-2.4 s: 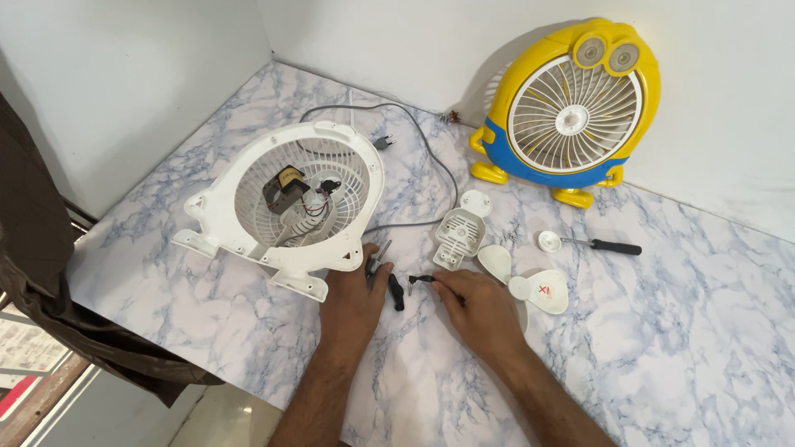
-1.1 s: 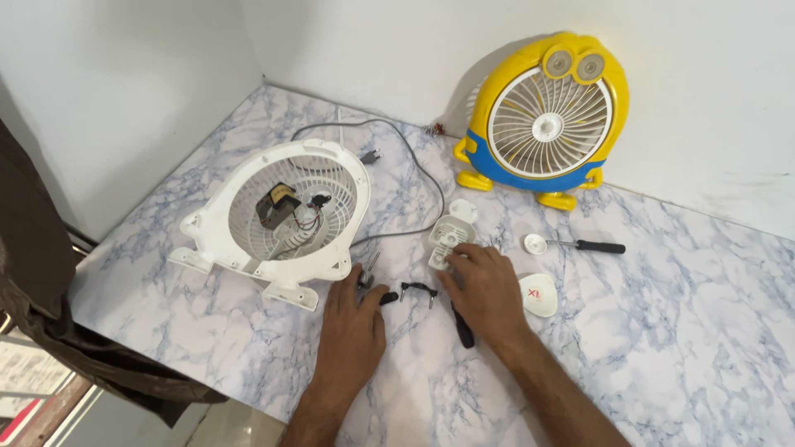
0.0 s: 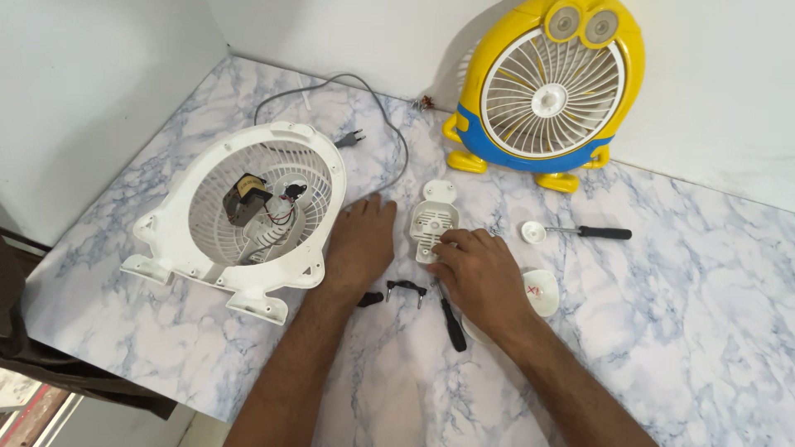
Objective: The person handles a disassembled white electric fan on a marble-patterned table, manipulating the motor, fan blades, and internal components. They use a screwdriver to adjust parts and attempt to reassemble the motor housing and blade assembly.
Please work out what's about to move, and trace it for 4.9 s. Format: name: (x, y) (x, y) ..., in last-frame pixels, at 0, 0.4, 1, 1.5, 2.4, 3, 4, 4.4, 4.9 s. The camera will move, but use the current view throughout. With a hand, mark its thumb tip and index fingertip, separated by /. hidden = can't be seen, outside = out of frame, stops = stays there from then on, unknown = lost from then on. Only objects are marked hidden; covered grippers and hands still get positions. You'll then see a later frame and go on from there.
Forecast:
white fan housing with grille: (251, 211) (237, 201) stops
white three-blade fan propeller: (524, 292) (524, 292) (524, 292) (524, 292) (515, 283) (557, 316) (556, 327) stops
white vented motor cover: (434, 222) (417, 206) (424, 213) stops
bunch of small screws: (493, 231) (493, 231) (493, 231) (493, 231) (493, 231) (493, 231) (483, 255) (480, 269) (489, 271)
left hand: (383, 232)/(389, 208) (386, 212)/(374, 192) (376, 268)/(379, 231) (378, 300)/(388, 279) (448, 290)/(460, 271) (448, 293)/(459, 282) (467, 310)/(470, 285) (470, 310)/(473, 281) (463, 304)/(474, 275)
right hand: (434, 269)/(436, 253) (416, 255)/(418, 240) (434, 295)/(435, 275) (456, 325)/(452, 301) (512, 307)/(513, 275) (549, 330)/(557, 315) (501, 268)/(484, 252) (503, 281)/(485, 267) (594, 238)/(593, 216)

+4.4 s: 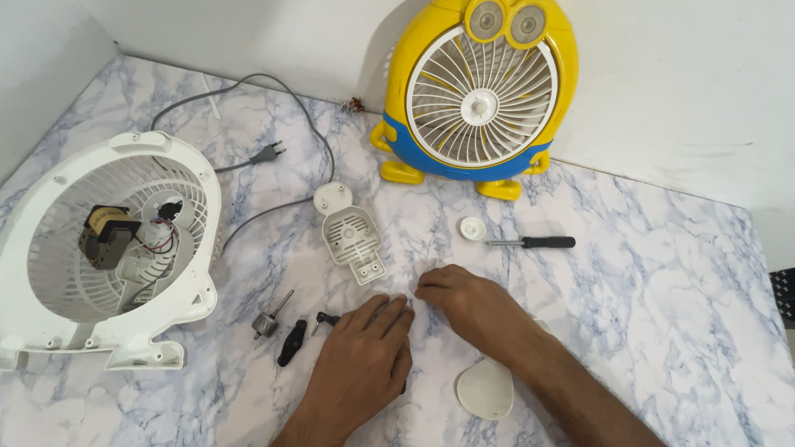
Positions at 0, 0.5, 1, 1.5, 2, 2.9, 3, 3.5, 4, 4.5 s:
white fan housing with grille: (104, 243) (104, 243) (104, 243) (104, 243) (104, 243) (104, 243) (117, 247) (132, 244) (151, 273) (137, 304)
black-handled screwdriver: (534, 242) (523, 246) (474, 267) (476, 270) stops
left hand: (403, 346)/(406, 313) (395, 341)/(405, 308) (392, 336)/(402, 312) (381, 323)/(386, 309) (273, 353)/(276, 327) (31, 286)/outside (19, 276)/outside (51, 302)/(15, 267) (67, 342)/(29, 300) (125, 398)/(103, 357)
right hand: (441, 307)/(421, 293) (534, 253)/(532, 229) (480, 279)/(482, 272) (428, 298)/(428, 273) (378, 348)/(383, 337) (295, 378)/(279, 356) (314, 375)/(292, 353) (338, 365)/(311, 338) (429, 322)/(419, 295) (362, 349)/(356, 325)

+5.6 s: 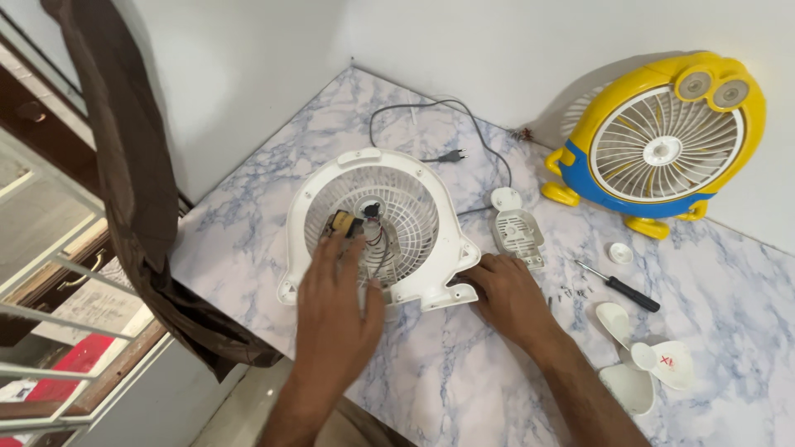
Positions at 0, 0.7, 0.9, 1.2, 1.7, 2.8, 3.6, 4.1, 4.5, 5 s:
metal motor rotor with shaft: hidden (496, 275) (510, 281) (538, 290) (594, 268) (580, 235) (631, 231) (633, 255) (618, 258) (616, 259)
black motor bearing bracket: (504, 294) (504, 294) (504, 294) (504, 294) (504, 294) (504, 294) (531, 278) (546, 278) (535, 290) (524, 287)
left hand: (373, 283)/(357, 239) (441, 313)/(438, 293) (491, 360)/(485, 341) (498, 326)/(483, 285) (486, 303)/(478, 267) (513, 307)/(521, 274) (537, 294)/(538, 280) (542, 290)/(549, 274) (518, 297)/(526, 280) (500, 296)/(504, 259)
right hand: (470, 292)/(458, 274) (519, 283)/(516, 282) (531, 288)/(525, 294) (569, 287)/(573, 314) (613, 283)/(602, 292) (618, 252)/(585, 224) (652, 280)/(630, 215) (663, 264)/(633, 236) (632, 264)/(618, 240) (633, 261)/(612, 239)

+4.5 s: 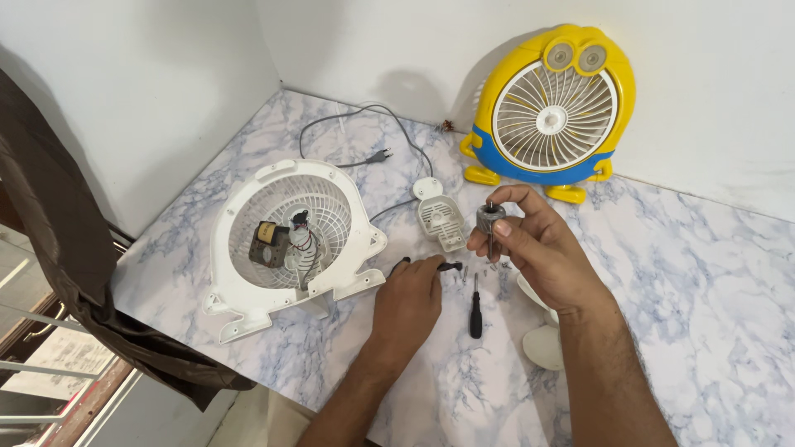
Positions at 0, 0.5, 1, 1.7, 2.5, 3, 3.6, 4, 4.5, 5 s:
metal motor rotor with shaft: (491, 220) (490, 221) (477, 228) (516, 189) (540, 185) (520, 193) (504, 206) (499, 214) (479, 215) (474, 214)
black motor bearing bracket: (400, 266) (400, 266) (394, 262) (462, 178) (491, 128) (468, 146) (472, 164) (475, 169) (465, 172) (468, 178)
left hand: (435, 275)/(440, 258) (422, 277)/(418, 242) (398, 270)/(394, 241) (464, 199)/(464, 169) (476, 162)/(495, 139) (465, 183)/(472, 156) (485, 224)/(482, 192) (485, 227)/(482, 195) (458, 217)/(453, 177) (455, 228)/(462, 197)
right hand: (499, 223)/(492, 204) (500, 220)/(488, 204) (472, 241)/(461, 214) (517, 203)/(514, 170) (535, 203)/(552, 165) (518, 215)/(528, 178) (505, 219)/(498, 191) (500, 221)/(483, 196) (483, 238)/(481, 197) (472, 239)/(479, 195)

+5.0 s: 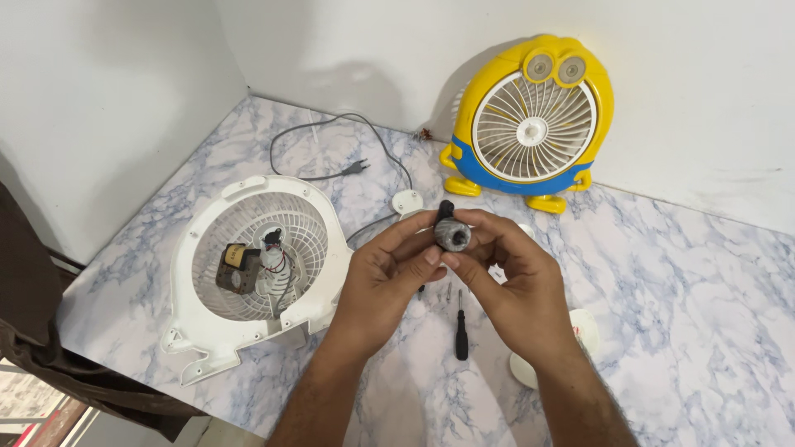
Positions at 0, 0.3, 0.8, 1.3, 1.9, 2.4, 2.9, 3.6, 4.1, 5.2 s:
metal motor rotor with shaft: (452, 235) (444, 235) (442, 236) (441, 236) (456, 231) (444, 235) (458, 223) (448, 230) (453, 225) (433, 242)
black motor bearing bracket: (445, 216) (435, 218) (433, 226) (428, 229) (441, 225) (428, 233) (443, 221) (432, 226) (439, 221) (417, 240)
left hand: (433, 251)/(439, 216) (419, 243)/(429, 219) (424, 246)/(387, 197) (418, 249)/(400, 207) (347, 241)/(373, 225) (397, 268)/(407, 217) (372, 271)/(372, 220) (396, 267)/(386, 198) (380, 269)/(382, 224) (404, 252)/(394, 221)
right hand: (451, 261)/(457, 214) (444, 262)/(449, 214) (437, 261)/(449, 220) (448, 252)/(437, 223) (458, 249)/(453, 212) (448, 255)/(439, 221) (461, 244)/(458, 210) (452, 248)/(447, 216) (456, 244)/(454, 210) (435, 269)/(437, 224)

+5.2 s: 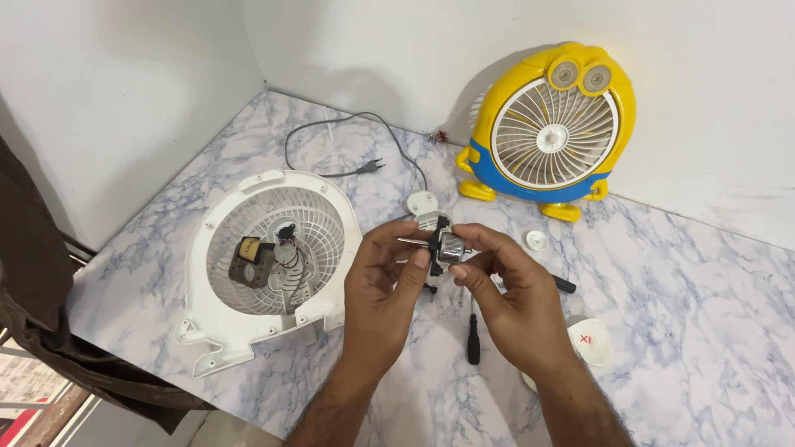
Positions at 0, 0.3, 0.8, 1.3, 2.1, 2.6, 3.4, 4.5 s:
metal motor rotor with shaft: (452, 248) (456, 245) (455, 264) (451, 253) (444, 252) (453, 253) hidden (456, 263)
black motor bearing bracket: (437, 246) (441, 243) (451, 258) (437, 248) (430, 249) (447, 260) hidden (442, 270)
left hand: (425, 258)/(416, 226) (428, 261)/(418, 228) (439, 272)/(437, 231) (438, 266)/(409, 214) (434, 266)/(424, 227) (471, 289)/(438, 230) unknown
right hand: (453, 275)/(458, 231) (457, 268)/(457, 227) (469, 264)/(438, 262) (457, 257)/(437, 238) (465, 257)/(465, 247) (473, 251)/(467, 244) (535, 221)/(514, 234) (457, 277)/(454, 249)

